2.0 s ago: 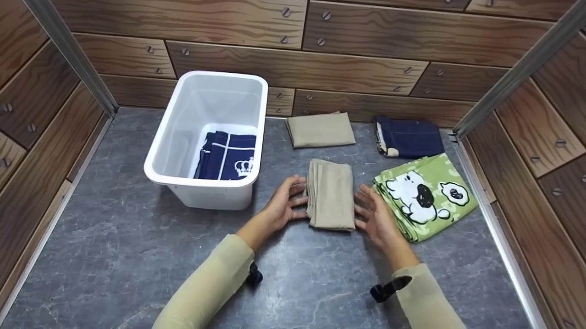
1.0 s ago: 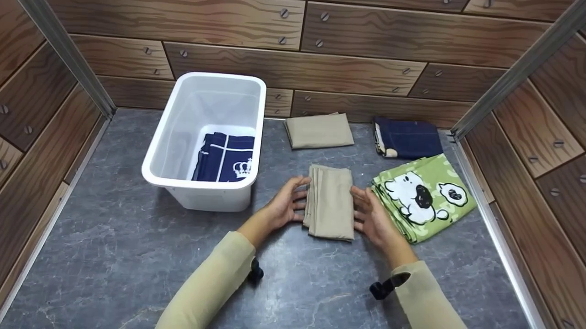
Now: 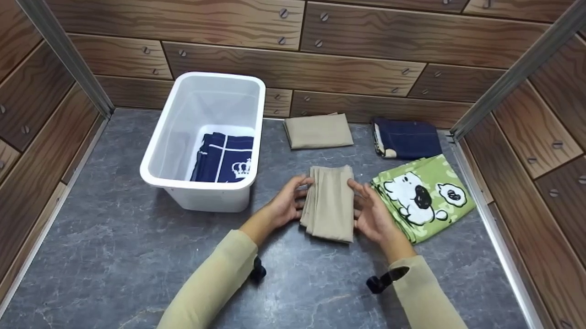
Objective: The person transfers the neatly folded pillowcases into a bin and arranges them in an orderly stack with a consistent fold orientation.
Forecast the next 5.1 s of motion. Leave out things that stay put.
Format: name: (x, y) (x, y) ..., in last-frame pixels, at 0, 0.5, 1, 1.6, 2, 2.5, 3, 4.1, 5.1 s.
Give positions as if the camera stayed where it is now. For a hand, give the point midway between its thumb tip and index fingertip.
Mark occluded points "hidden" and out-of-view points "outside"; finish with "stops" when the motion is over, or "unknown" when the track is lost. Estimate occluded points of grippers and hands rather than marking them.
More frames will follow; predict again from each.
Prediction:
left hand: (318, 183) (318, 180) (315, 180) (321, 185) (317, 185) (319, 192) (320, 199) (320, 199) (323, 192)
right hand: (364, 186) (362, 184) (360, 184) (366, 185) (364, 187) (349, 195) (344, 200) (347, 201) (353, 195)

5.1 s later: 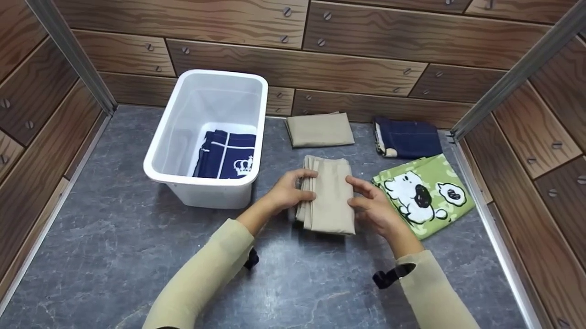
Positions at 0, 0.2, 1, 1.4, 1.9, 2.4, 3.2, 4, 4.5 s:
folded beige pillowcase: (327, 195) (327, 194) (328, 184) (327, 180) (325, 172) (315, 165) (293, 153) (267, 145) (256, 141)
left hand: (324, 189) (324, 188) (324, 179) (324, 174) (321, 167) (312, 160) (289, 149) (261, 142) (250, 139)
right hand: (354, 193) (354, 192) (356, 184) (356, 180) (354, 172) (345, 166) (326, 153) (300, 146) (289, 142)

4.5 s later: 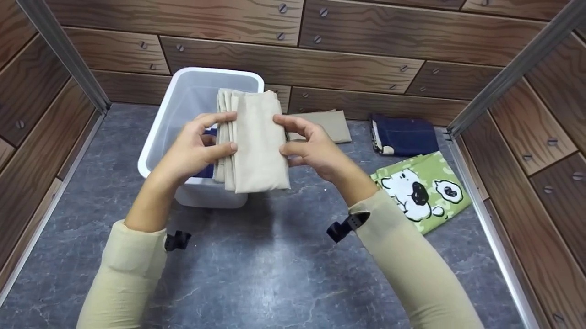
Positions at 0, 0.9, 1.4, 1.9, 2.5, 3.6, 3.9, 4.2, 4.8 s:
folded beige pillowcase: (253, 140) (235, 134) (228, 130) (222, 130) stops
left hand: (246, 138) (231, 132) (226, 127) (223, 125) stops
right hand: (286, 140) (270, 135) (262, 131) (257, 132) (250, 132) (253, 130) stops

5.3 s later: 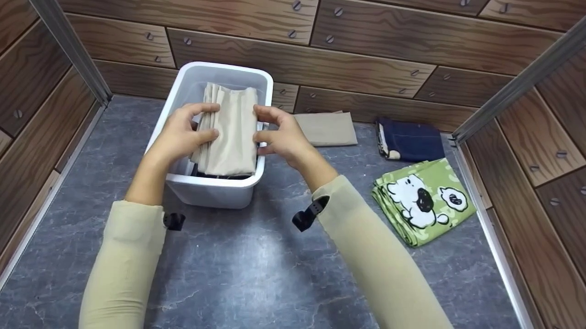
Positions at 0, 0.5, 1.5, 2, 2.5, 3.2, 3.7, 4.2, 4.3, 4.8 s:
folded beige pillowcase: (228, 130) (228, 130) (228, 129) (218, 153) stops
left hand: (229, 126) (230, 127) (230, 125) (222, 136) (226, 134) (321, 189) (353, 223) (372, 215) (376, 215) (390, 219)
right hand: (263, 129) (265, 129) (265, 126) (272, 128) (285, 131) (343, 169) (391, 199) (404, 209) (404, 210) (407, 219)

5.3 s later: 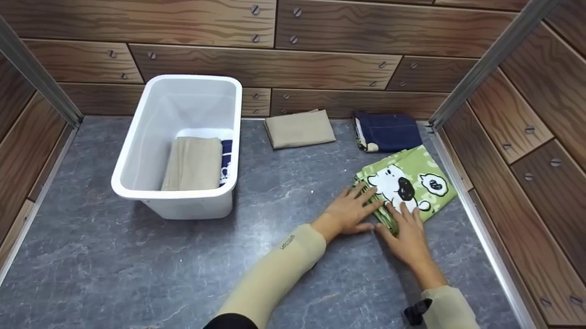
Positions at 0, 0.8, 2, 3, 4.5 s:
green dog-print pillowcase: (406, 186) (403, 188) (376, 194) (345, 190) (329, 188)
left hand: (385, 217) (380, 218) (360, 233) (339, 239) (306, 199)
right hand: (388, 216) (385, 223) (368, 234) (349, 231) (330, 219)

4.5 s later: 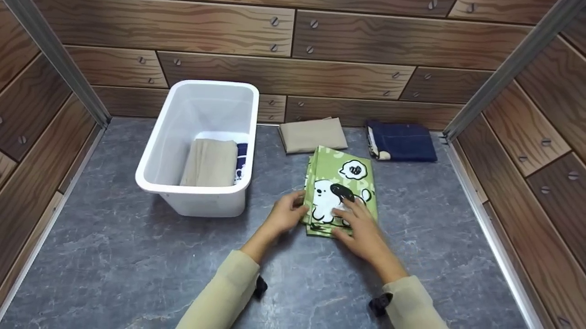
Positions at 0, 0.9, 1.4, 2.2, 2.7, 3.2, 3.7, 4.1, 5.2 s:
left hand: (316, 203) (322, 215) (316, 207) (312, 199) (317, 198) (315, 190) (315, 185) stops
right hand: (340, 223) (329, 232) (354, 211) (393, 198) (392, 197) (392, 196) (389, 194) (385, 191) (375, 202)

